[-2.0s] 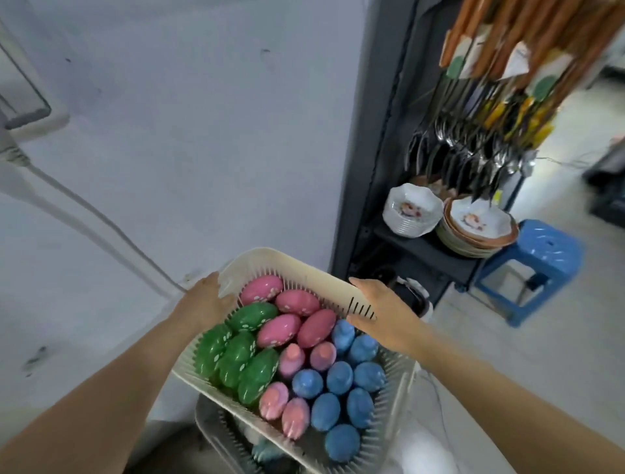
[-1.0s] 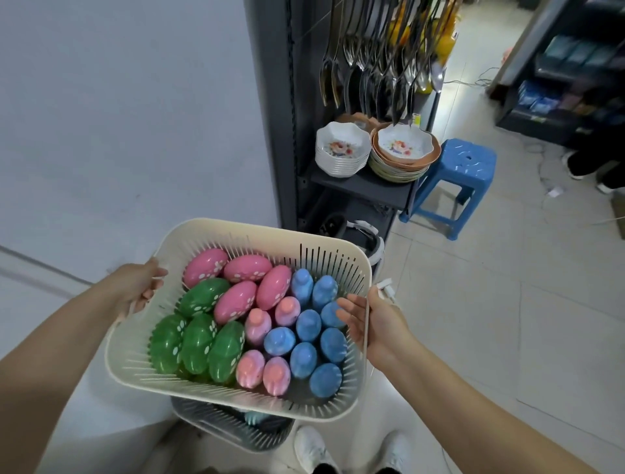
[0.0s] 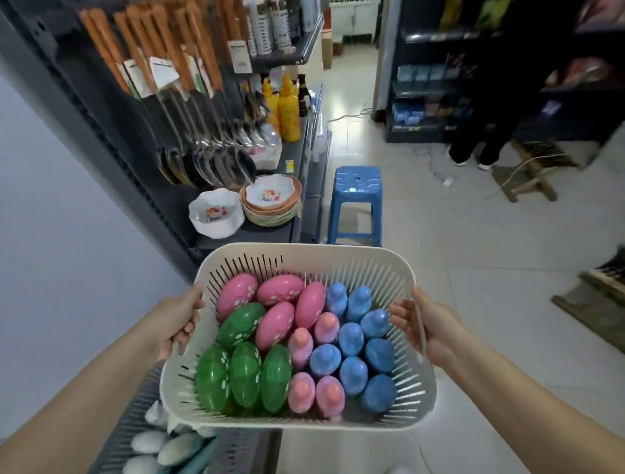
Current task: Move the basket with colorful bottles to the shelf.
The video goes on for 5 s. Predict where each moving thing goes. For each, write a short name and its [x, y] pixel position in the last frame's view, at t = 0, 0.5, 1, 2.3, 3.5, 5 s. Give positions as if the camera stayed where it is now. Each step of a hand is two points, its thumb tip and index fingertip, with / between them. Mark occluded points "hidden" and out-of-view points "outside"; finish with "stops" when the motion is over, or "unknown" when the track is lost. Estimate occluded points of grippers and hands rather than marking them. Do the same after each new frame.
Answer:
white slotted plastic basket: [298, 337] [473, 289] [579, 251] outside outside outside
left hand: [199, 281]/[202, 307] [380, 223]/[383, 240] [509, 179]/[506, 191] outside outside outside
right hand: [410, 283]/[394, 305] [598, 275]/[577, 289] outside outside outside outside

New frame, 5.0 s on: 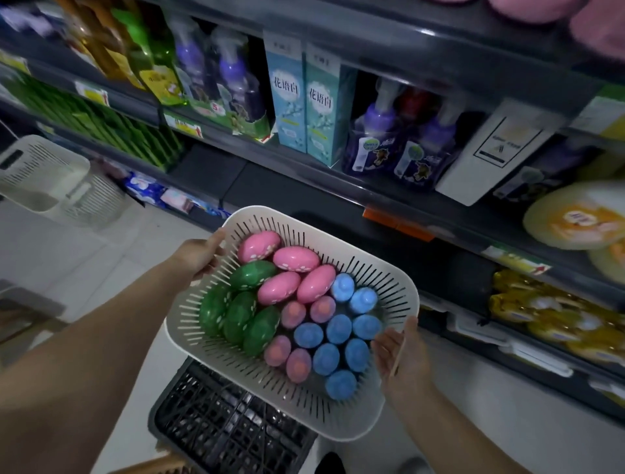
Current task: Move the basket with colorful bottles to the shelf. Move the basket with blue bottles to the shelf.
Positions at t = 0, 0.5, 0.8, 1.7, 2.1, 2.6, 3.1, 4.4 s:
white slotted plastic basket: [293, 321] [294, 319] [299, 312] [279, 289] stops
left hand: [224, 226]/[224, 256] [226, 239]/[217, 255] [212, 278]/[200, 250] unknown
right hand: [409, 314]/[384, 330] [406, 316]/[380, 331] [372, 354]/[373, 353] outside unknown

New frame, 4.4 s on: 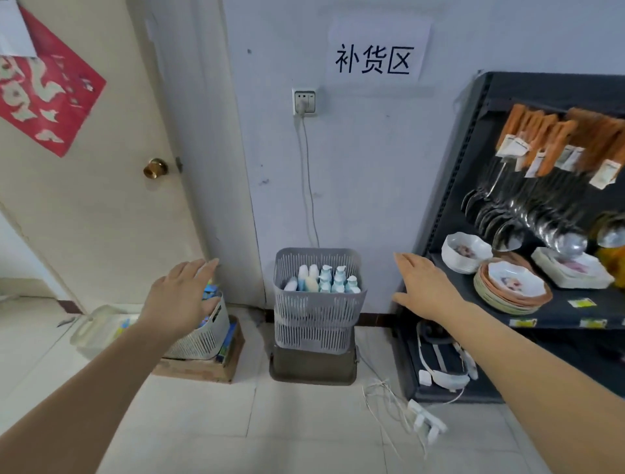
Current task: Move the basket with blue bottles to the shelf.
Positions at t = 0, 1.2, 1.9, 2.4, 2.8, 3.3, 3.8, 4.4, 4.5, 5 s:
gray slotted plastic basket: [317, 286] [317, 286] [320, 286] [328, 284] [351, 279] [386, 308] [467, 469] outside hidden hidden
left hand: [218, 295]/[213, 257] [282, 251]/[272, 245] [274, 262]/[281, 269] [283, 253]/[287, 259] [315, 237]/[317, 248] [378, 243]/[371, 252] [502, 357]/[481, 363] outside outside unknown
right hand: [393, 291]/[396, 250] [356, 253]/[368, 249] [362, 262]/[356, 268] [374, 265]/[367, 270] [409, 271]/[399, 275] [461, 345]/[441, 342] outside unknown

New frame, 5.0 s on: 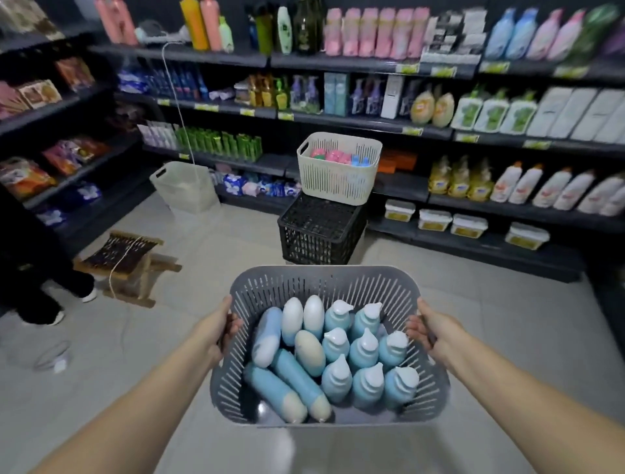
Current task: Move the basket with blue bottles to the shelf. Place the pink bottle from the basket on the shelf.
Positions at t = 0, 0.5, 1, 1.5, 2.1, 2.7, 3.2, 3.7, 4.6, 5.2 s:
gray slotted plastic basket: [329, 347] [348, 257] [352, 208] [324, 194] [316, 188] [317, 194] [319, 189] stops
left hand: [227, 295]/[234, 316] [279, 212]/[283, 226] [296, 175]/[302, 188] [284, 162]/[286, 173] [284, 155]/[284, 166] [286, 166]/[286, 175] [285, 173]/[279, 170] [296, 136]/[295, 132] [353, 131]/[345, 129] [332, 147]/[326, 146]
right hand: [416, 298]/[411, 320] [415, 230]/[413, 239] [407, 184]/[403, 192] [376, 180]/[372, 185] [365, 180]/[358, 184] [363, 184]/[357, 188] [360, 191]/[358, 191] [371, 144]/[369, 143] [393, 123]/[387, 121] [362, 138]/[358, 138]

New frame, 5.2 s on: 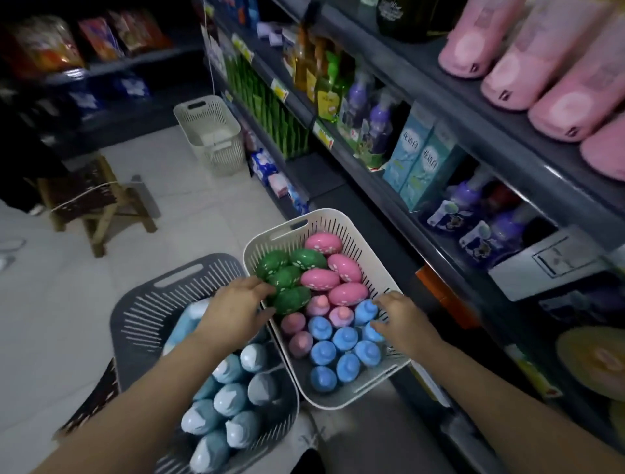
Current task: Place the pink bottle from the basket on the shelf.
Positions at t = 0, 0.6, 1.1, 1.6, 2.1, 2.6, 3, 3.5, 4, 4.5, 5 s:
pink bottle with coral cap: [317, 306] [317, 306] [321, 297] [286, 276] [261, 302] [277, 275] [306, 229] [601, 250] hidden hidden hidden
pink bottle with coral cap: [341, 317] [341, 317] [341, 317] [341, 317] [337, 314] [351, 285] [393, 248] outside hidden hidden hidden
left hand: [272, 313]/[272, 294] [273, 297]/[268, 289] [297, 312]/[287, 292] [307, 288]/[280, 265] [281, 306]/[254, 291] [300, 274]/[276, 267] [323, 225]/[303, 207] [624, 265]/[618, 188] unknown
right hand: [374, 321]/[374, 305] [323, 296]/[320, 288] [324, 292]/[320, 284] [323, 284]/[315, 266] [342, 313]/[340, 316] [362, 268]/[344, 260] [413, 215]/[396, 184] outside unknown

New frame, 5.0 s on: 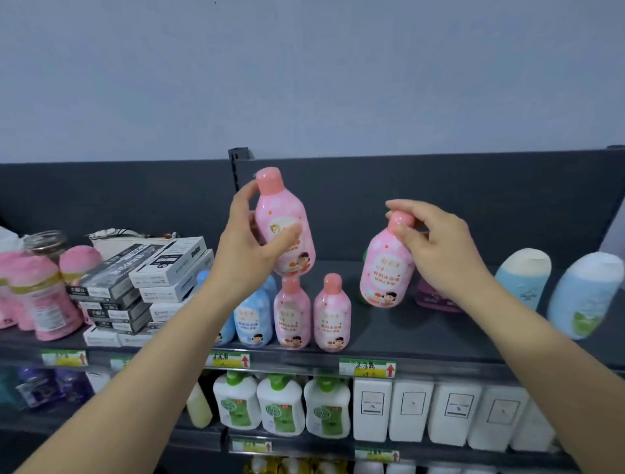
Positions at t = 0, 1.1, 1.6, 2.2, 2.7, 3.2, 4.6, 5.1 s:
pink bottle with coral cap: [283, 224] [305, 233] [313, 244] [312, 234] stops
pink bottle with coral cap: [389, 262] [339, 246] [340, 246] [335, 231] stops
pink bottle with coral cap: [292, 313] [292, 313] [292, 313] [292, 313] [293, 315] [302, 268] [307, 252] [307, 252]
pink bottle with coral cap: [332, 314] [332, 314] [332, 314] [332, 314] [333, 316] [333, 269] [337, 255] [337, 255]
left hand: [296, 227]/[267, 180] [311, 239]/[306, 210] [316, 250]/[313, 225] [307, 242]/[311, 230] [292, 296]/[306, 275] [307, 244]/[312, 237] [270, 207]/[273, 198] [47, 387]/[43, 369]
right hand: [397, 224]/[384, 200] [340, 219]/[333, 221] [340, 221]/[333, 222] [325, 215]/[320, 212] [323, 299]/[311, 279] [326, 249]/[323, 241] [322, 218]/[319, 206] [181, 325]/[165, 304]

